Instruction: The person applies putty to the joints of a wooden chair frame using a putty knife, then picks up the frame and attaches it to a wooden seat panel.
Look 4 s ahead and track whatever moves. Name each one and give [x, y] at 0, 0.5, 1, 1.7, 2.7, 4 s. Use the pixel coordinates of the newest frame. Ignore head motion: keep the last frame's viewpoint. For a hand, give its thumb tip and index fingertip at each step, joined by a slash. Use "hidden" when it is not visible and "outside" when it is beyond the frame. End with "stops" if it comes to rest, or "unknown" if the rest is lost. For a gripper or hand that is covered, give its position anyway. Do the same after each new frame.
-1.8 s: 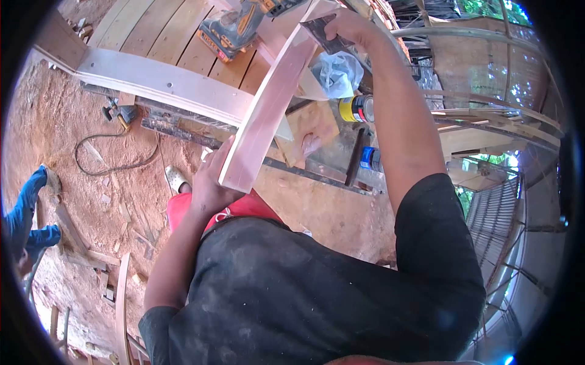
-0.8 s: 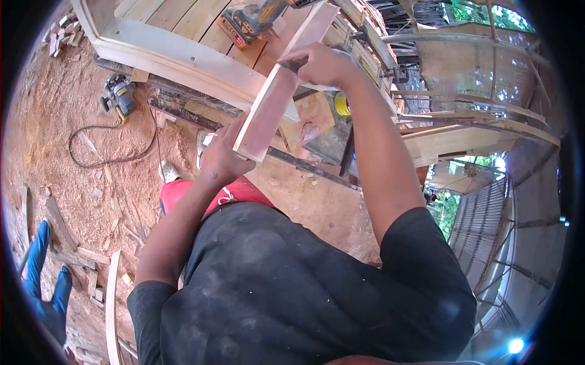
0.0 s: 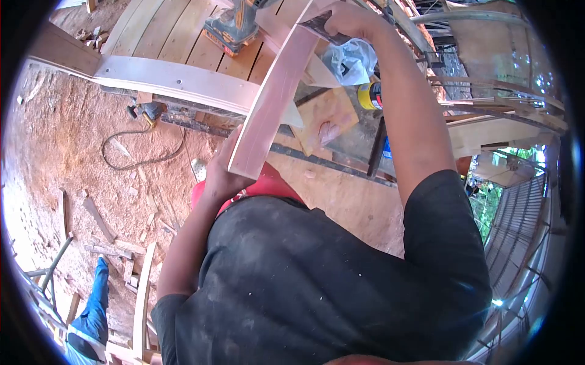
L-shaped wooden frame piece: [279, 87] [273, 98] [270, 104] [268, 107] [276, 91] [269, 65]
putty knife: [324, 27] [284, 88] [264, 160] [236, 191] [266, 196] [356, 127]
left hand: [258, 168]/[237, 126] [253, 172]/[239, 125] [251, 174]/[239, 127] [258, 175]/[239, 129] [255, 176]/[239, 128] [259, 173]/[241, 159]
right hand: [329, 35]/[324, 31] [304, 95]/[276, 82] [278, 164]/[258, 148] [256, 206]/[240, 188] [289, 209]/[272, 193] [365, 123]/[370, 112]

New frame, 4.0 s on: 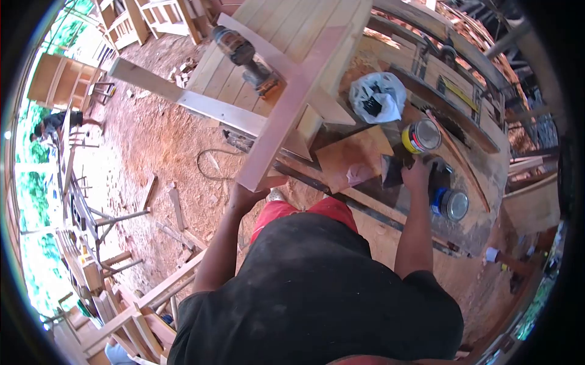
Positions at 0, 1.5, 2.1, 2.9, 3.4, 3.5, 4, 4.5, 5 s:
L-shaped wooden frame piece: [288, 105] [294, 98] [283, 117] [247, 162] [198, 134] [187, 122] [179, 110] [136, 76] [96, 11]
left hand: [269, 192]/[260, 178] [260, 123]/[285, 142] [235, 146]/[258, 172] [159, 234]/[153, 240] [124, 236]/[120, 229] [116, 224]/[117, 212] [118, 217]/[121, 206] [85, 210]/[90, 198] [54, 75]/[58, 77]
right hand: [406, 167]/[414, 156] [359, 176]/[360, 173] [376, 171]/[375, 168] [365, 81]/[342, 80] [341, 132]/[327, 137] [326, 142]/[311, 148] [331, 144]/[314, 152] [334, 160]/[335, 156] [385, 123]/[381, 127]

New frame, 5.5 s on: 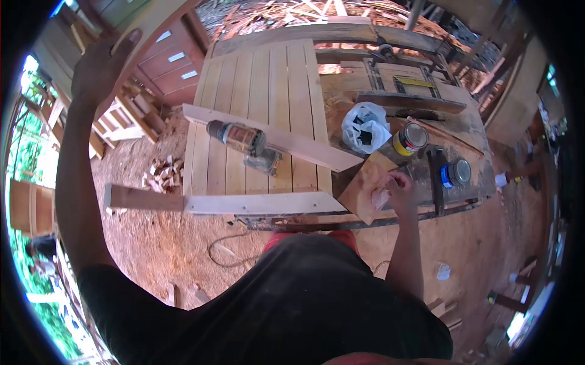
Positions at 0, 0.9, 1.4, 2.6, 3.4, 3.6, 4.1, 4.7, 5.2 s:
L-shaped wooden frame piece: [151, 23] [221, 5] [443, 170] [478, 159] [470, 141] stops
left hand: [136, 33]/[119, 52] [195, 14]/[189, 31] [463, 170]/[445, 140] [432, 175]/[425, 158] [374, 215]/[368, 200] [378, 214]/[371, 200] [376, 224]/[368, 212] [375, 236]/[365, 223] [378, 240]/[368, 228]
right hand: [389, 178]/[387, 178] [492, 167]/[514, 143] [481, 229]/[488, 197] [483, 193]/[476, 210] [478, 155]/[470, 170] [474, 152]/[468, 168] [473, 153]/[471, 164] [471, 154]/[465, 168] [473, 151]/[464, 162]

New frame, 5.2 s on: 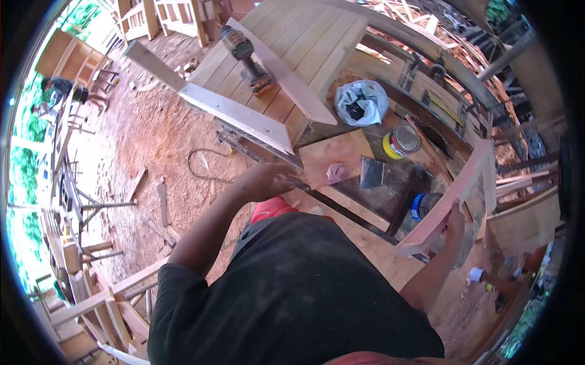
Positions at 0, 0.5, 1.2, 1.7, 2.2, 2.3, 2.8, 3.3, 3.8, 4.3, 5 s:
wooden plank with angled end: [282, 73] [282, 73] [282, 73] [282, 73] [282, 73] [282, 73] [282, 73] [276, 60] [282, 71] [278, 71] [257, 55]
left hand: [293, 187]/[294, 173] [269, 174]/[272, 163] [200, 96]/[186, 95] [199, 95]/[188, 96] [198, 93]/[184, 95] [198, 93]/[184, 95] [199, 94]/[185, 97] [198, 95]/[185, 97] [214, 89]/[201, 94] [212, 88]/[198, 90] [203, 68]/[195, 68]
right hand: [460, 199]/[446, 206] [465, 211]/[457, 218] [310, 106]/[321, 102] [335, 108]/[356, 96] [357, 109]/[364, 102] [370, 105]/[371, 104] [296, 83]/[310, 75] [292, 101]/[313, 94] [307, 93]/[317, 103] [301, 92]/[303, 101] [260, 79]/[274, 96]

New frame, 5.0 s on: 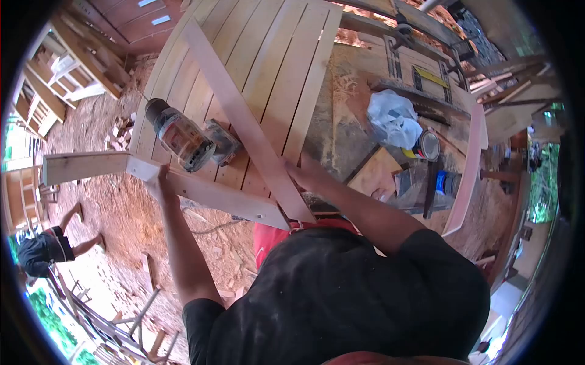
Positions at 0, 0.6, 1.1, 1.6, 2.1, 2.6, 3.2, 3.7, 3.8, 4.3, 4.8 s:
slatted wooden seat panel with side frame: [242, 100] [243, 82] [246, 75] [246, 74] [241, 78] [248, 92] [244, 88] [247, 85] [241, 84] [226, 119] [220, 125]
wooden plank with angled end: [245, 123] [273, 102] [312, 104] [445, 97] [441, 85] [440, 78] [440, 72] stops
left hand: [166, 167]/[151, 166] [186, 170]/[170, 174] [184, 169]/[180, 172] [184, 167]/[186, 174] [180, 172]/[181, 179] [240, 185]/[228, 186] [239, 191]/[217, 197] [238, 188]/[220, 188] [234, 194]/[211, 194] [208, 218]/[190, 218] [187, 219]/[169, 216]
right hand: [276, 163]/[291, 163] [315, 170]/[325, 148] [334, 176]/[341, 168] [417, 107]/[412, 112] [422, 81]/[423, 90] [427, 78]/[442, 87] [333, 30]/[342, 18] [312, 6]/[328, 5] [316, 8]/[329, 8] [347, 41]/[352, 42] [347, 54]/[356, 55]

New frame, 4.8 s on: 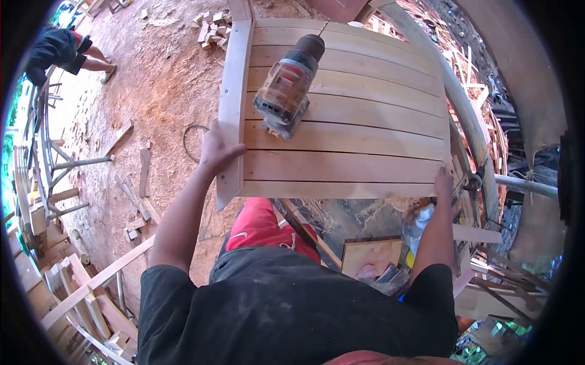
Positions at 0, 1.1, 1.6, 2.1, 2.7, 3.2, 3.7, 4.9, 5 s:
slatted wooden seat panel with side frame: [338, 114] [343, 114] [357, 118] [345, 122] [301, 116] [285, 100] [302, 116] [287, 116] [288, 115]
left hand: [241, 146]/[223, 126] [228, 126]/[220, 111] [233, 114]/[225, 101] [226, 102]/[225, 85] [220, 62]/[226, 48] [226, 56]/[232, 41] [224, 54]/[230, 39] [244, 26]/[256, 19] [249, 23]/[261, 17]
right hand: [443, 163]/[444, 169] [434, 175]/[438, 187] [439, 176]/[440, 186] [418, 195]/[420, 208] [378, 214]/[380, 234] [376, 214]/[378, 227] [377, 217]/[382, 231] [270, 234]/[265, 248] [257, 236]/[252, 248]

